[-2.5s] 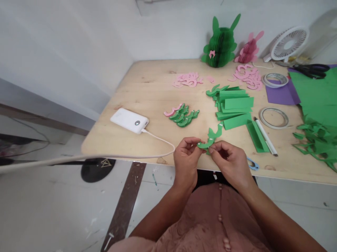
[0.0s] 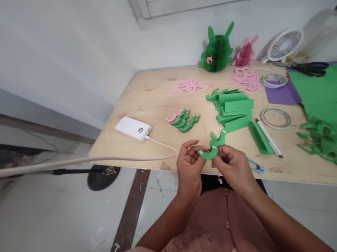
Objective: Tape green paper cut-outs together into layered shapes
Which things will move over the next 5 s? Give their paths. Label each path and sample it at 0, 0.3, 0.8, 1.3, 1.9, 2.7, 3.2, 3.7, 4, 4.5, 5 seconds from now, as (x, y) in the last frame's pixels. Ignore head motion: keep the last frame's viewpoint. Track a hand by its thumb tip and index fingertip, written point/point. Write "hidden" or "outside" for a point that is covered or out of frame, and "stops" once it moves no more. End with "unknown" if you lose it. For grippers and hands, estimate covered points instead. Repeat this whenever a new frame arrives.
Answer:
wavy green paper cut-out with tape bits: (214, 148) (213, 147) (211, 145) (208, 144) (208, 144) (212, 147) (212, 146) (210, 145) (210, 147) (207, 144) (207, 143)
left hand: (210, 152)/(197, 143) (209, 151)/(196, 143) (208, 149)/(194, 143) (204, 148)/(190, 144) (203, 148)/(189, 145) (205, 149)/(194, 144) (209, 154)/(202, 145) (205, 150)/(205, 147) (205, 150)/(202, 146) (202, 148)/(199, 143) (201, 148)/(198, 144)
right hand: (211, 156)/(213, 163) (210, 155)/(214, 164) (209, 156)/(211, 164) (207, 157)/(201, 155) (211, 154)/(205, 154) (212, 154)/(212, 156) (213, 150)/(214, 158) (211, 149)/(213, 157) (210, 151)/(211, 160) (214, 156)/(213, 157) (210, 156)/(208, 155)

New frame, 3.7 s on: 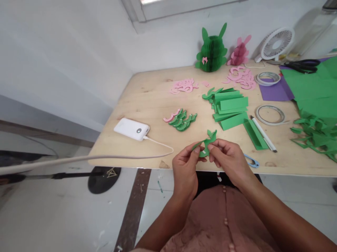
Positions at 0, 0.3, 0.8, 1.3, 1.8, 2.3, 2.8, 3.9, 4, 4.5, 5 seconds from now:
wavy green paper cut-out with tape bits: (206, 142) (206, 144) (203, 141) (203, 140) (201, 137) (201, 136) (202, 136) (204, 138) stops
left hand: (201, 147)/(201, 144) (201, 147)/(198, 143) (198, 145)/(196, 141) (198, 146)/(195, 141) (199, 145)/(191, 138) (201, 145)/(192, 139) stops
right hand: (207, 145)/(209, 154) (206, 148)/(207, 156) (210, 153)/(209, 153) (206, 152)/(204, 152) (205, 149)/(204, 149) (206, 147)/(205, 148) (206, 146)/(205, 148) (206, 146)/(207, 150) stops

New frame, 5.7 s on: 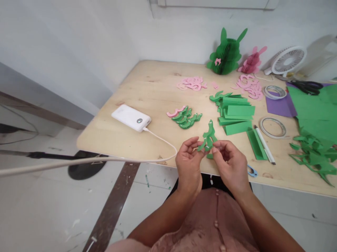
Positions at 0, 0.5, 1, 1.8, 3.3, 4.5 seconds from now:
wavy green paper cut-out with tape bits: (207, 138) (208, 139) (209, 140) (209, 141) (214, 146) (213, 146)
left hand: (208, 147)/(198, 140) (207, 148)/(196, 140) (207, 149)/(197, 141) (209, 149)/(200, 141) (213, 156)/(201, 145) (215, 156)/(202, 144)
right hand: (213, 149)/(213, 147) (212, 149)/(211, 150) (209, 149)/(209, 154) (210, 152)/(210, 155) (213, 155)/(210, 158) (212, 157)/(209, 159)

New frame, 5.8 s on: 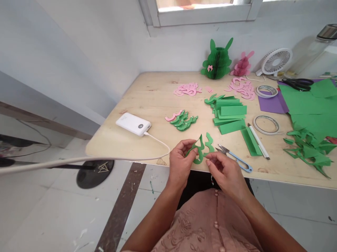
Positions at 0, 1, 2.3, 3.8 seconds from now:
blue-handled thread snips: (235, 158) (233, 155) (227, 153) (215, 146)
left hand: (199, 149)/(196, 142) (194, 150)/(195, 141) (192, 146)/(195, 143) (199, 140)/(201, 142)
right hand: (209, 161)/(207, 160) (231, 159)/(230, 150) (226, 157)/(225, 150) (216, 152)/(213, 144)

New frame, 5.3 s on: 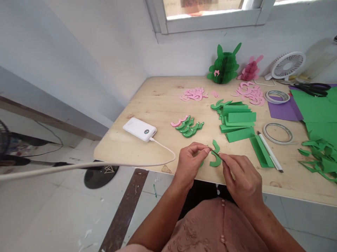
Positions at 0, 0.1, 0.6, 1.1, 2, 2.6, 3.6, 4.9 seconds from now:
blue-handled thread snips: (222, 159) (222, 159) (223, 161) (224, 161) (224, 162) (225, 162) (223, 162) (299, 164)
small piece of white tape: (209, 147) (209, 147) (209, 147) (209, 147) (209, 147) (210, 148) hidden (207, 156)
left hand: (211, 149)/(212, 153) (211, 149)/(212, 153) (209, 149)/(211, 152) (209, 149)/(211, 153) (207, 151)/(209, 150) (207, 151)/(210, 151) (208, 153)/(211, 156) (203, 159)/(206, 162)
right hand: (227, 165)/(218, 155) (227, 164)/(218, 155) (226, 164)/(218, 155) (226, 163)/(218, 154) (225, 163)/(220, 155) (224, 163)/(219, 155) (223, 165)/(218, 157) (290, 164)/(291, 157)

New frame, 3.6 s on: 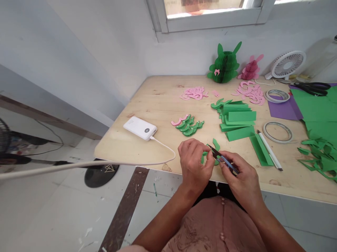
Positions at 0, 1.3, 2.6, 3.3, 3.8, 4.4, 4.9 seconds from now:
blue-handled thread snips: (223, 160) (297, 162) (293, 152) (291, 156) stops
left hand: (208, 152)/(211, 154) (203, 157)/(206, 160) (205, 156)/(206, 158) (207, 159)/(207, 161) (206, 158)/(205, 160) stops
right hand: (223, 163)/(218, 155) (290, 162)/(290, 155) (293, 154)/(297, 149) (219, 161)/(214, 161) (217, 159)/(215, 160) (211, 157)/(207, 159) (208, 158)/(205, 160)

